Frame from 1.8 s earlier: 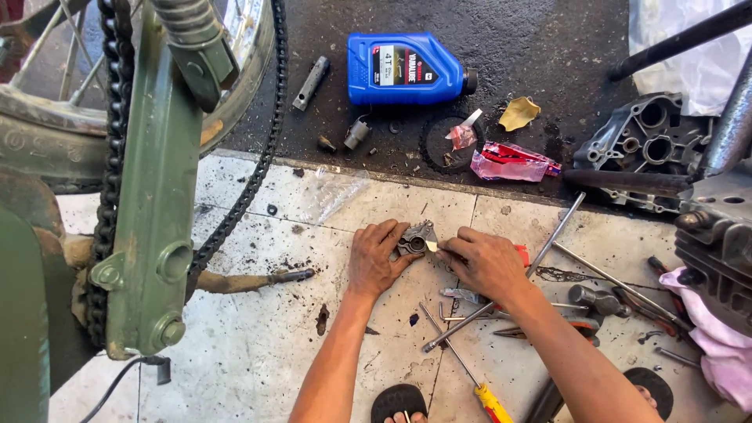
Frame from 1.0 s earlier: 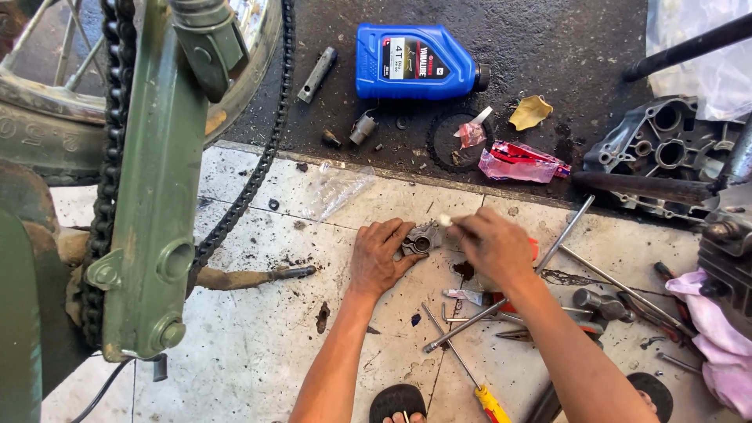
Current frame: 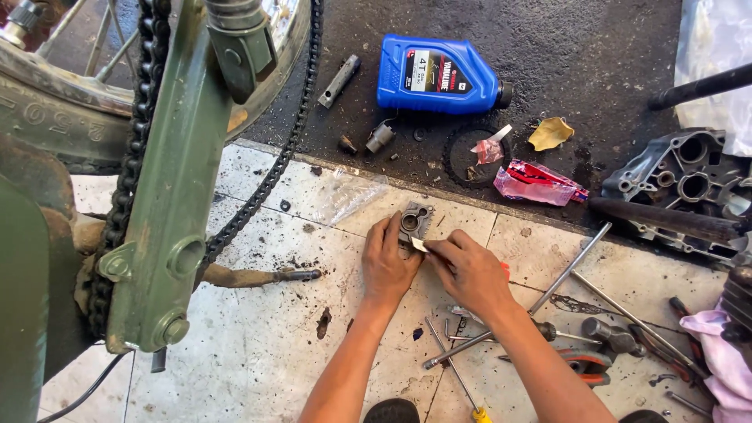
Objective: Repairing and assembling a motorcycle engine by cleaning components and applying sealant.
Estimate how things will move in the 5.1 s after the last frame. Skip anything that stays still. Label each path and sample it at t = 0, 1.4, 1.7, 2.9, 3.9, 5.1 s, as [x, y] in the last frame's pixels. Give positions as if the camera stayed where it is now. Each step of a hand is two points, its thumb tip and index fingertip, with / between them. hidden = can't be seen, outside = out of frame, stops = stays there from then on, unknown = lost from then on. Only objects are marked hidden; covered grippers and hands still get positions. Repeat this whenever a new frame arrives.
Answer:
small gray finned metal engine cover: [414, 226] [413, 225] [414, 225] [430, 237] [426, 231] [433, 232]
red utility knife: [449, 257] [455, 245] [459, 237] [483, 255] [471, 259] [479, 259]
left hand: [420, 245]/[400, 213] [422, 243]/[403, 212] [424, 243]/[404, 212] [428, 259]/[412, 202] [431, 253]/[417, 210] [437, 254]/[424, 209]
right hand: [431, 257]/[432, 248] [438, 242]/[439, 241] [446, 228]/[448, 224] [471, 253]/[471, 245] [453, 259]/[452, 254] [460, 264]/[460, 255]

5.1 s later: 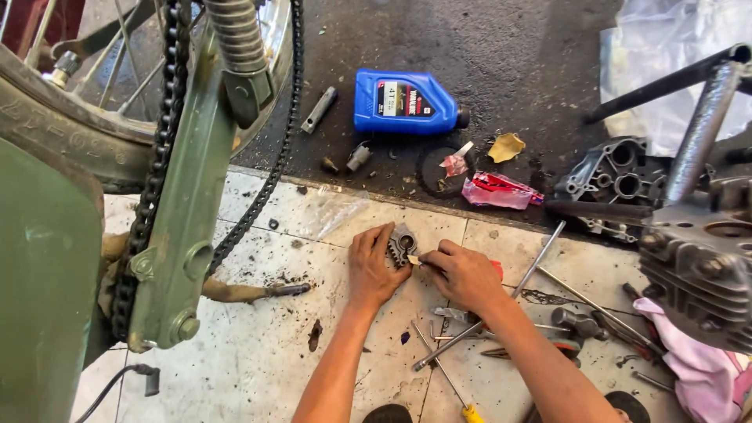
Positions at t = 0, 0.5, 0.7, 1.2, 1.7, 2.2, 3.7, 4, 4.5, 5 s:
small gray finned metal engine cover: [402, 244] [398, 249] [399, 248] [402, 250] [400, 244] [402, 248] [376, 229] [380, 229] [362, 259] [375, 259]
red utility knife: [444, 266] [443, 264] [446, 263] [443, 273] [440, 268] [453, 262] [444, 276] [453, 296] [436, 302] [430, 290]
left hand: [407, 265]/[392, 223] [407, 264]/[390, 225] [407, 264]/[390, 226] [408, 265]/[391, 226] [404, 266]/[387, 225] [402, 268]/[388, 228] [389, 251]/[366, 205] [385, 240]/[376, 212] [369, 269]/[353, 242] [398, 234]/[390, 202]
right hand: [427, 271]/[427, 263] [428, 264]/[427, 259] [433, 260]/[431, 256] [429, 266]/[428, 263] [425, 268]/[427, 265] [430, 258]/[432, 255] [434, 276]/[437, 269] [441, 299]/[445, 290] [425, 306]/[427, 294] [423, 254]/[426, 242]

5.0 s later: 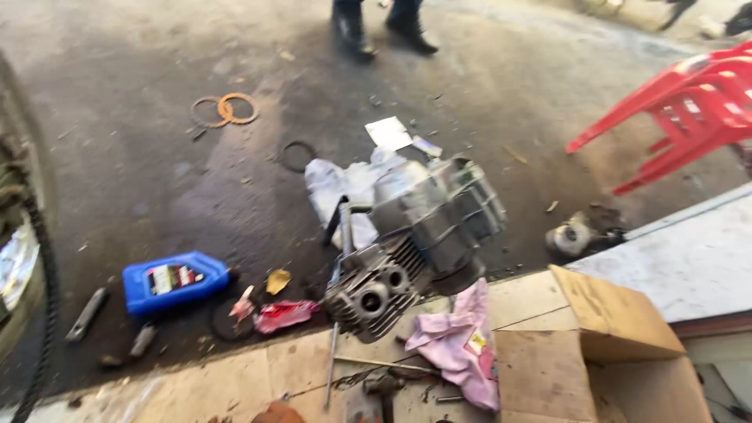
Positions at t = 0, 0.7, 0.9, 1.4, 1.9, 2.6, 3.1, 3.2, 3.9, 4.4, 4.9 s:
red utility knife: outside outside [289, 419] [287, 420] outside [296, 421] [297, 414] [298, 413] [304, 406] [304, 417] [303, 408]
left hand: [261, 403]/[241, 375] outside/[236, 419] outside/[243, 415] outside/[246, 416] outside/[245, 417] outside/[245, 418] outside/[247, 415] outside/[246, 416] outside/[247, 416] outside/[239, 392] outside/[249, 406]
right hand: [284, 407]/[283, 394] outside/[268, 419] outside/[279, 417] outside/[274, 419] outside outside/[281, 422] [287, 417]/[284, 411] [286, 416]/[283, 409] [290, 409]/[288, 405] [291, 422]/[291, 414] [288, 416]/[285, 412]

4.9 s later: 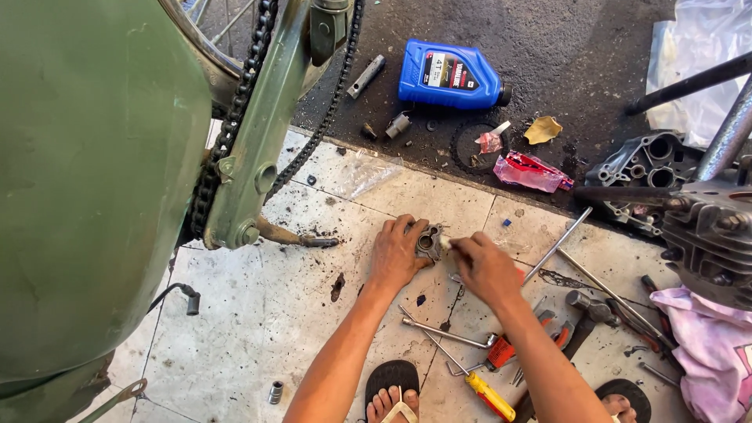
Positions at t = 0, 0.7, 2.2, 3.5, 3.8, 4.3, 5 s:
right hand: [456, 254]/[454, 248] [458, 256]/[453, 247] [449, 268]/[449, 260] stops

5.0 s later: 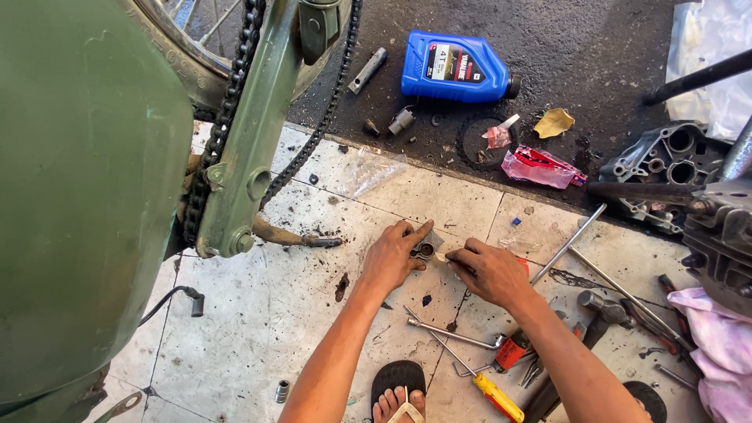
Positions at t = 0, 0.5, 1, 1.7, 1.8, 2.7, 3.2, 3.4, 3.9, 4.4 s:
small gray finned metal engine cover: [427, 248] [427, 247] [427, 246] [428, 246] [427, 245] [425, 247] [426, 245] [426, 244] [428, 244] [409, 239]
red utility knife: [472, 262] [472, 261] [473, 260] [472, 259] [473, 258] [460, 286] [461, 270] [463, 266] [479, 261] [486, 259]
left hand: [423, 266]/[431, 222] [424, 266]/[432, 221] [424, 266]/[432, 222] [424, 265]/[432, 221] [424, 265]/[433, 221] [416, 269]/[429, 218] [419, 265]/[426, 223] [420, 265]/[426, 224] [422, 266]/[426, 223] [415, 234]/[385, 240]
right hand: [454, 264]/[454, 258] [453, 265]/[453, 258] [456, 263]/[455, 256] [454, 262]/[455, 256] [455, 260]/[454, 253] [449, 283]/[445, 273] [444, 273]/[442, 266] [447, 273]/[444, 264] [468, 261]/[462, 252] [485, 274]/[483, 248]

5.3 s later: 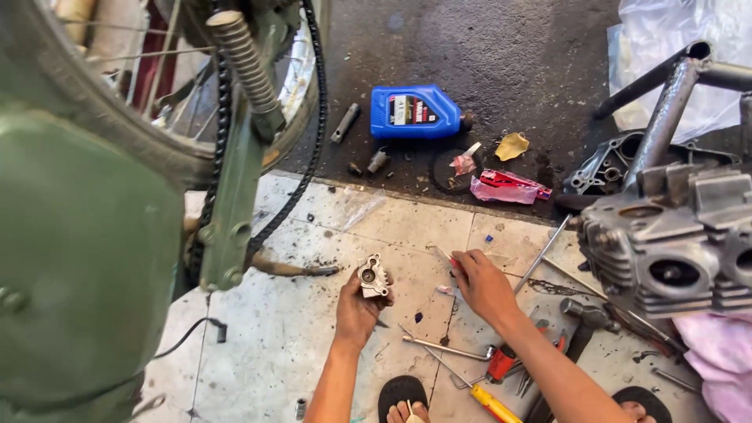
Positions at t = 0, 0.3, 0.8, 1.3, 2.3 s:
small gray finned metal engine cover: [372, 277] [377, 289] [354, 279] [320, 266] [580, 254]
red utility knife: [458, 267] [457, 276] [441, 246] stops
left hand: [356, 278]/[372, 267] [373, 284]/[381, 272] [274, 241]/[239, 223] [334, 265]/[318, 250] [542, 222]/[526, 181]
right hand: [457, 273]/[454, 257] [460, 301]/[458, 293] [498, 386]/[488, 390] [491, 405]/[483, 401] [746, 238]/[671, 227]

